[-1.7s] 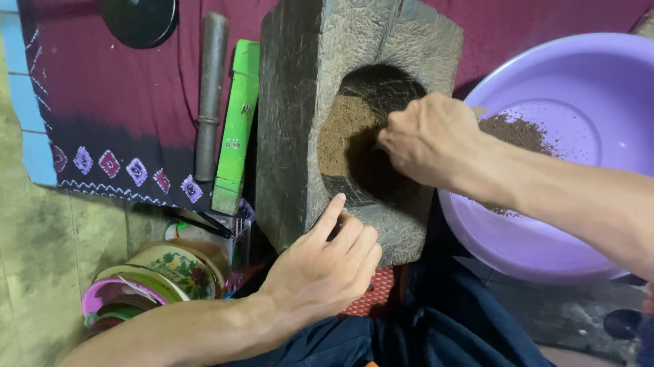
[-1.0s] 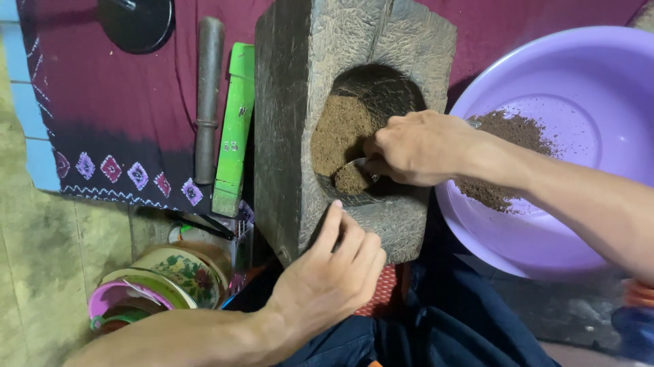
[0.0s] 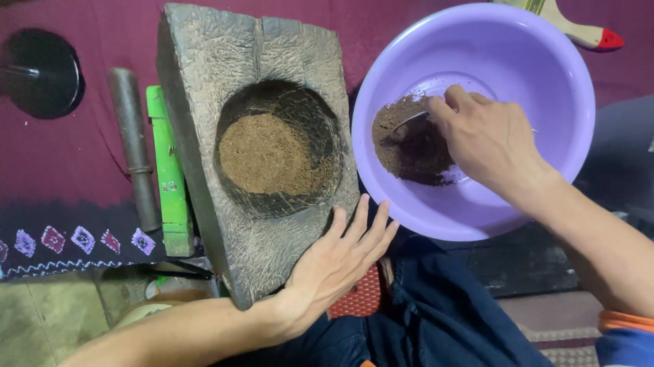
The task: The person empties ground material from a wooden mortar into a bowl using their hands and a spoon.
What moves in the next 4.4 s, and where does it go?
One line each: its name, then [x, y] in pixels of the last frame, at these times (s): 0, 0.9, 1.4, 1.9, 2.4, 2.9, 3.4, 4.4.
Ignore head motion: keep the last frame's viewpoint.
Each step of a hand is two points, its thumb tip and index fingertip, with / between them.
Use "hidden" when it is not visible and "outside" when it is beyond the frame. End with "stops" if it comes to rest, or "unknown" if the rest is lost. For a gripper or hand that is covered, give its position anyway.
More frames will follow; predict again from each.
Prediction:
metal spoon: [450, 120] [353, 159] [340, 170] [334, 168] [298, 142] [285, 140] [293, 133] [318, 146]
left hand: [370, 250]/[397, 222] [332, 267]/[338, 242] [340, 262]/[341, 239] [344, 260]/[341, 240] [342, 254]/[342, 235] [345, 255]/[343, 236] stops
right hand: [454, 115]/[445, 112] [348, 159]/[333, 153] [316, 173]/[325, 166] [321, 170]/[306, 156] [304, 147]/[272, 152] [286, 140]/[262, 145] [294, 132]/[271, 138] [323, 155]/[283, 161]

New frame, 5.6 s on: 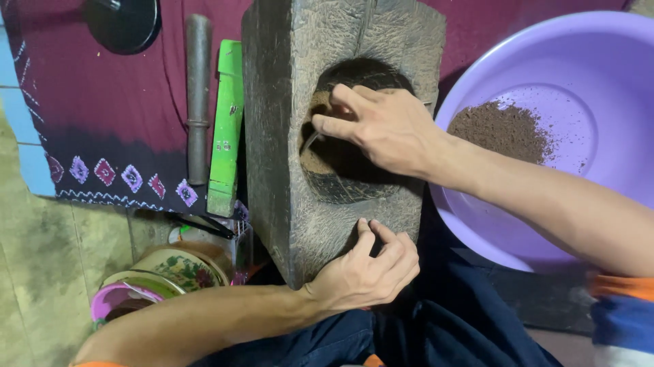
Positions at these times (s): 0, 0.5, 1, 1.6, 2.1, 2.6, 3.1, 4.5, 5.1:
metal spoon: [356, 122] [359, 112] [420, 120] [408, 110] [400, 124] [392, 145] [533, 146] [384, 132] [428, 133]
left hand: [404, 260]/[403, 238] [403, 258]/[401, 239] [401, 258]/[399, 239] [416, 248]/[444, 214] [420, 247]/[444, 220] [419, 249]/[447, 218] [421, 249]/[451, 219] [417, 253]/[440, 223] [419, 251]/[441, 217]
right hand: [348, 126]/[316, 115] [351, 116]/[326, 102] [400, 140]/[384, 133] [378, 108]/[407, 113] [377, 134]/[392, 138] [365, 165]/[384, 152] [485, 162]/[467, 146] [377, 137]/[361, 125] [432, 128]/[407, 133]

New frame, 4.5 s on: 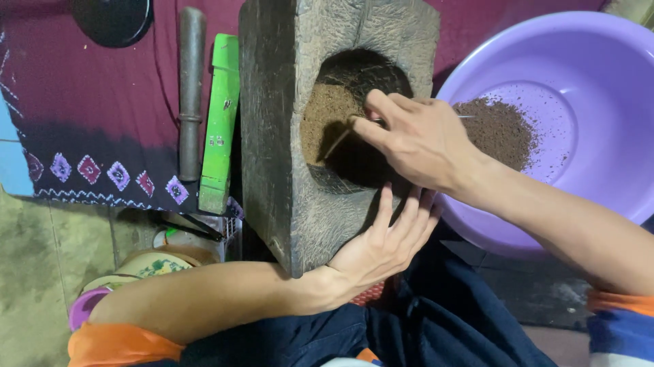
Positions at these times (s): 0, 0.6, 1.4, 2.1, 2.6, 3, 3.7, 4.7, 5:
metal spoon: [383, 124] [427, 124] [413, 148] [411, 126] [406, 113] [377, 103] [390, 93] [396, 115] [393, 132]
right hand: [376, 130]/[361, 118] [430, 119]/[407, 123] [386, 143]/[392, 134] [388, 104]/[399, 110] [385, 103]/[408, 133] [368, 109]/[343, 100] [367, 126]/[356, 124] [380, 124]/[399, 135] [388, 160]/[403, 146]

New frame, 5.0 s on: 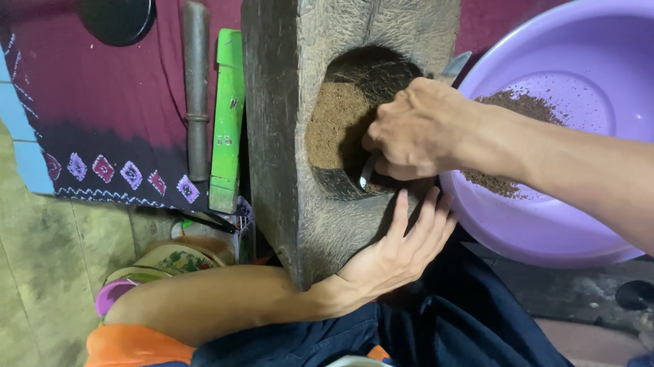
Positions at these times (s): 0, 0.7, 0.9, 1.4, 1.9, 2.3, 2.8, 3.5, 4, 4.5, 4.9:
metal spoon: [404, 131] [572, 134] [604, 113] [582, 138] [559, 156] [434, 119] [376, 121] [386, 141] [375, 106] [392, 107] [374, 136]
left hand: [432, 249]/[454, 216] [433, 248]/[459, 215] [430, 251]/[453, 218] [407, 257]/[439, 218] [302, 35]/[263, 117] [372, 8]/outside [330, 7]/outside [329, 3]/outside [331, 9]/outside [334, 17]/outside [334, 19]/outside
right hand: [398, 160]/[414, 144] [543, 139]/[534, 120] [613, 105]/[595, 106] [585, 133]/[552, 120] [498, 134]/[520, 137] [436, 125]/[426, 117] [364, 112]/[337, 86] [380, 137]/[360, 114] [372, 101]/[366, 78] [388, 117]/[377, 85] [370, 145]/[340, 115]

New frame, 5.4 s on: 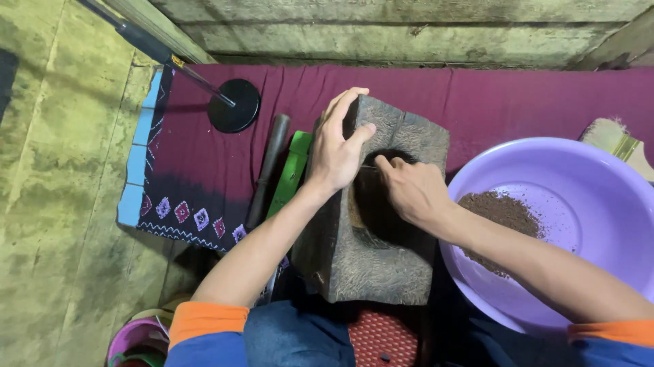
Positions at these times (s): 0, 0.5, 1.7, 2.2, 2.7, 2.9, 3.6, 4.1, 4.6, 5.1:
metal spoon: [393, 178] [392, 217] [384, 185] [386, 194] [381, 198] [386, 212] [392, 204] [386, 189] [389, 183] [406, 187]
right hand: [396, 179]/[386, 168] [388, 216]/[373, 208] [377, 186]/[367, 178] [390, 195]/[379, 186] [385, 199]/[373, 192] [390, 212]/[377, 204] [393, 203]/[383, 198] [383, 170]/[380, 169] [380, 174]/[377, 173] [401, 184]/[392, 167]

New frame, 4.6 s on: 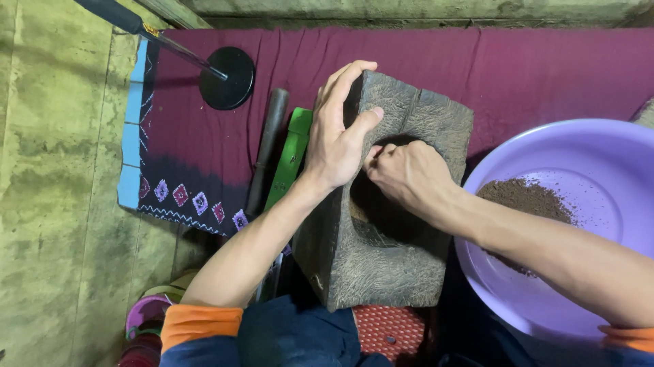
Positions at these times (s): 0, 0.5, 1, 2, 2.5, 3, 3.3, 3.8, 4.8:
metal spoon: [399, 171] [419, 178] [410, 176] [396, 199] [395, 203] [406, 181] [435, 204] [423, 187] [442, 178]
right hand: [389, 162]/[385, 160] [413, 174]/[403, 154] [400, 164]/[397, 156] [395, 197]/[385, 186] [395, 202]/[378, 188] [399, 162]/[389, 149] [425, 183]/[423, 175] [420, 169]/[419, 180] [410, 169]/[405, 154]

